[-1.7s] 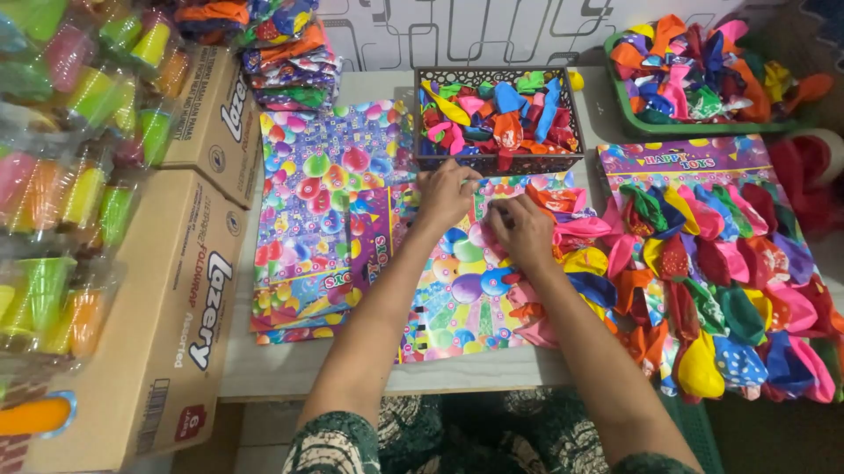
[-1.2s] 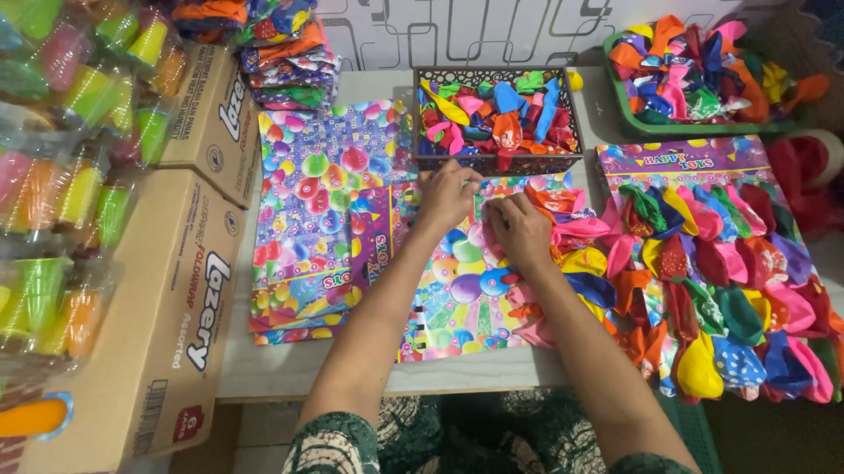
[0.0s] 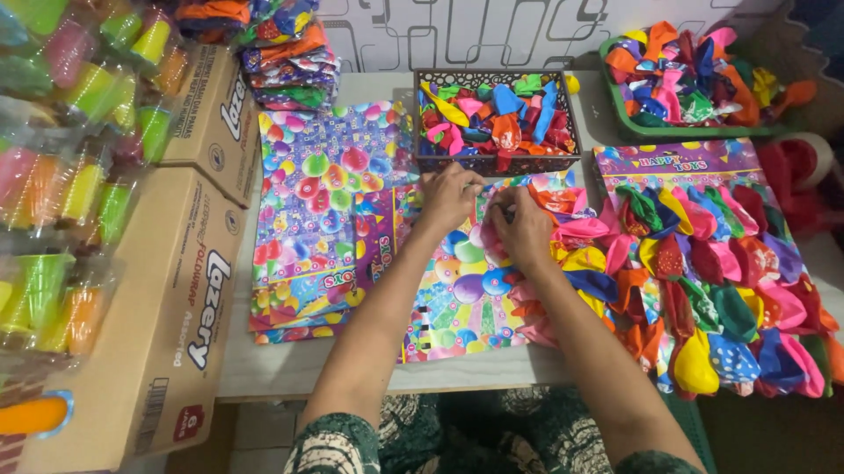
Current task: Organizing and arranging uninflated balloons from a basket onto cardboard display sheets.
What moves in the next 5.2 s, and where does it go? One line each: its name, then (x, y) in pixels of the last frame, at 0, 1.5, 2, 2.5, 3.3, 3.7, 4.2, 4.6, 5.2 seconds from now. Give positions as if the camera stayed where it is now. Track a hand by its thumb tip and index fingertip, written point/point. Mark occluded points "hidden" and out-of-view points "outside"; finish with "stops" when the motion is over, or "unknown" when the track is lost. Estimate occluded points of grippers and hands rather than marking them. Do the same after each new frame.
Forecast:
blue balloon with white dots: hidden hidden (534, 120) (516, 184) (516, 198) (513, 198) (506, 204) (508, 208) (518, 211)
left hand: (480, 189)/(483, 186) (483, 135)/(476, 124) (487, 81)/(486, 110) (466, 187)/(469, 176) (482, 189)/(496, 178) stops
right hand: (494, 212)/(504, 199) (521, 142)/(516, 127) (529, 132)/(527, 110) (518, 193)/(511, 185) (496, 197)/(501, 190) (500, 193)/(499, 181) (492, 198)/(492, 191) (491, 202)/(489, 195) (493, 200)/(498, 198)

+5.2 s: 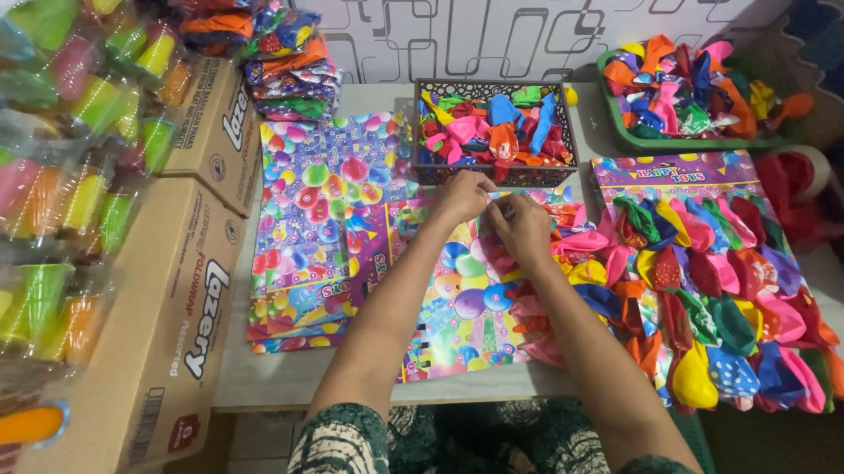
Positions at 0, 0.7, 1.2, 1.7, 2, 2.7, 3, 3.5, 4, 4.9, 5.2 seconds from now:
blue balloon with white dots: (518, 220) (528, 223) (528, 220) (528, 220) (525, 221) (546, 202) (543, 200) (522, 197) hidden hidden hidden
left hand: (483, 193)/(495, 192) (477, 201)/(487, 184) (482, 293)/(484, 258) (483, 364)/(498, 327) (487, 378)/(499, 338) (485, 292)/(486, 264) (472, 209)/(475, 190) (477, 199)/(476, 186) (482, 191)/(484, 192) (486, 196)/(489, 193) (490, 198)/(501, 191)
right hand: (493, 208)/(498, 207) (547, 206)/(531, 195) (558, 278)/(551, 251) (578, 326)/(572, 309) (529, 263)/(522, 248) (567, 209)/(558, 197) (540, 206)/(536, 200) (506, 198)/(504, 187) (497, 205)/(496, 199) (502, 205)/(509, 191) (497, 209)/(503, 197)

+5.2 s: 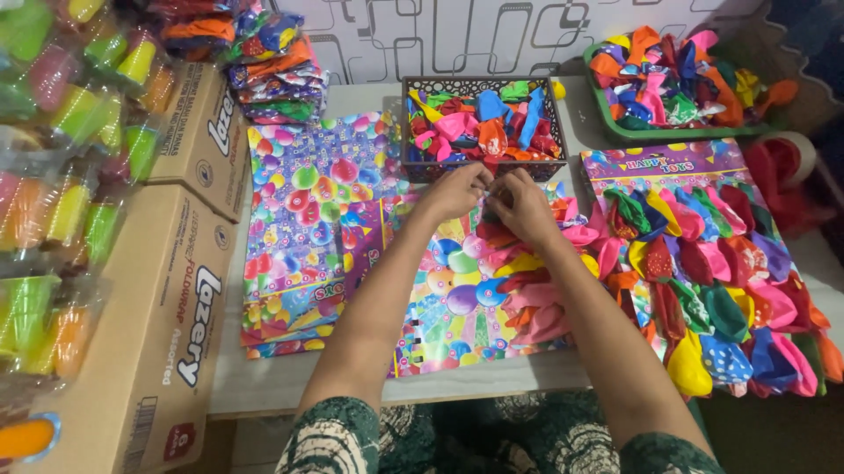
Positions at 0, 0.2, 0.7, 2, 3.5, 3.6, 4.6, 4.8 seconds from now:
left hand: (480, 192)/(491, 184) (482, 188)/(491, 179) (477, 188)/(486, 177) (469, 194)/(472, 190) (494, 333)/(497, 273) (482, 360)/(496, 295) (453, 258)/(441, 231) (454, 258)/(441, 231)
right hand: (488, 203)/(493, 191) (494, 204)/(496, 193) (502, 195)/(497, 185) (485, 235)/(492, 232) (570, 316)/(574, 295) (580, 355)/(584, 322) (491, 242)/(498, 213) (489, 243)/(500, 215)

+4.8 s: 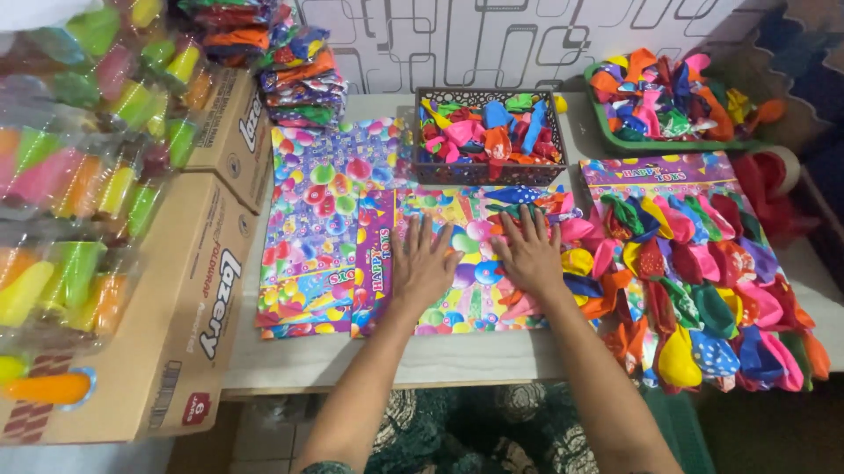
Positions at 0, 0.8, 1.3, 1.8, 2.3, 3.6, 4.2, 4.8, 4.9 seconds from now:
orange balloon with white print: (498, 144) (498, 144) (498, 144) (500, 157) (506, 165) (481, 312) (464, 317) (468, 313) (468, 308)
left hand: (460, 250)/(448, 227) (441, 267)/(440, 238) (449, 336)/(444, 307) (455, 329)/(447, 304) (458, 322)/(449, 295) (456, 312)/(452, 312) stops
right hand: (494, 240)/(504, 216) (504, 203)/(505, 188) (492, 150)/(500, 155) (502, 165)/(504, 157) (500, 166)/(502, 159) (468, 315)/(467, 306) (469, 315)/(466, 313) (470, 311)/(468, 311) (472, 314)/(470, 307)

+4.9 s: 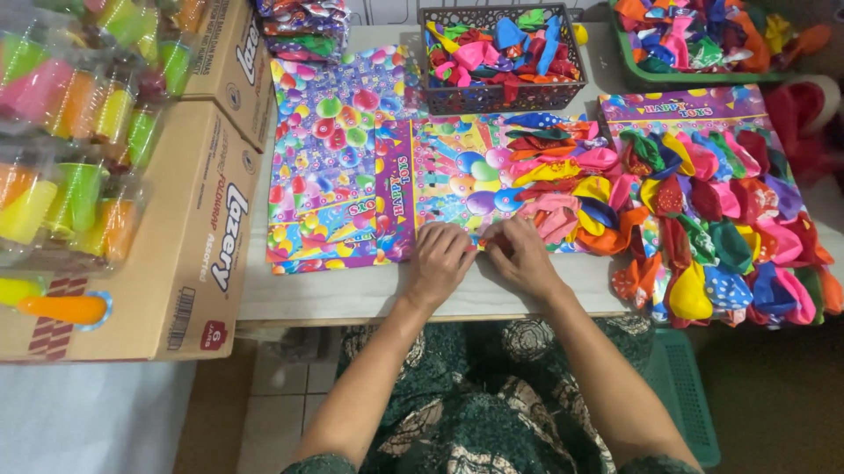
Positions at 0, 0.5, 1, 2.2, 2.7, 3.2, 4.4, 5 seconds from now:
orange balloon with white print: (488, 240) (490, 239) (491, 236) (491, 237) (504, 235) (509, 227) stops
pink balloon: (475, 55) (475, 55) (475, 55) (475, 55) (475, 55) (475, 55) (495, 25) (532, 7)
left hand: (476, 242)/(469, 240) (478, 244)/(470, 242) (479, 244)/(471, 242) (480, 244)/(472, 241) (486, 256)/(477, 237) (465, 160)/(463, 136) outside/(496, 10) outside
right hand: (491, 247)/(489, 240) (489, 246)/(489, 242) (490, 246)/(487, 242) (490, 246)/(486, 241) (528, 236)/(518, 221) (521, 157)/(505, 143) (524, 65)/(523, 30) (519, 55)/(511, 53)

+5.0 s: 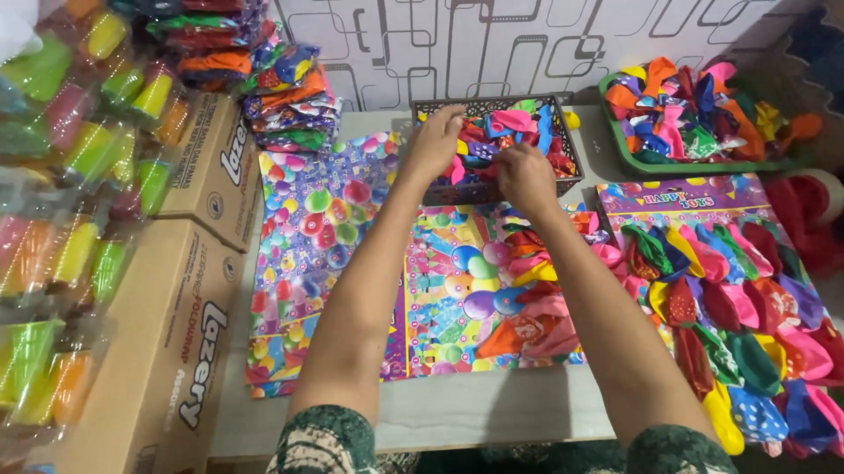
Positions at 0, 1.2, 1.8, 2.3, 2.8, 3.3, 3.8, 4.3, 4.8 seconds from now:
pink balloon: (510, 121) (517, 300) (505, 324) (490, 336) (488, 347) (487, 341) stops
left hand: (456, 120)/(464, 110) (478, 305)/(477, 280) (455, 384)/(459, 367) (457, 370)/(454, 374) (460, 368)/(454, 380) (459, 365)/(455, 378) (457, 362)/(453, 377) (457, 359)/(453, 373) (456, 364)/(451, 380)
right hand: (501, 165)/(493, 162) (542, 312)/(533, 292) (484, 341)/(483, 334) (472, 346)/(470, 338) (469, 350)/(472, 342) (473, 345)/(477, 337) (480, 349)/(479, 341) (474, 354)/(473, 343) (480, 342)/(474, 332)

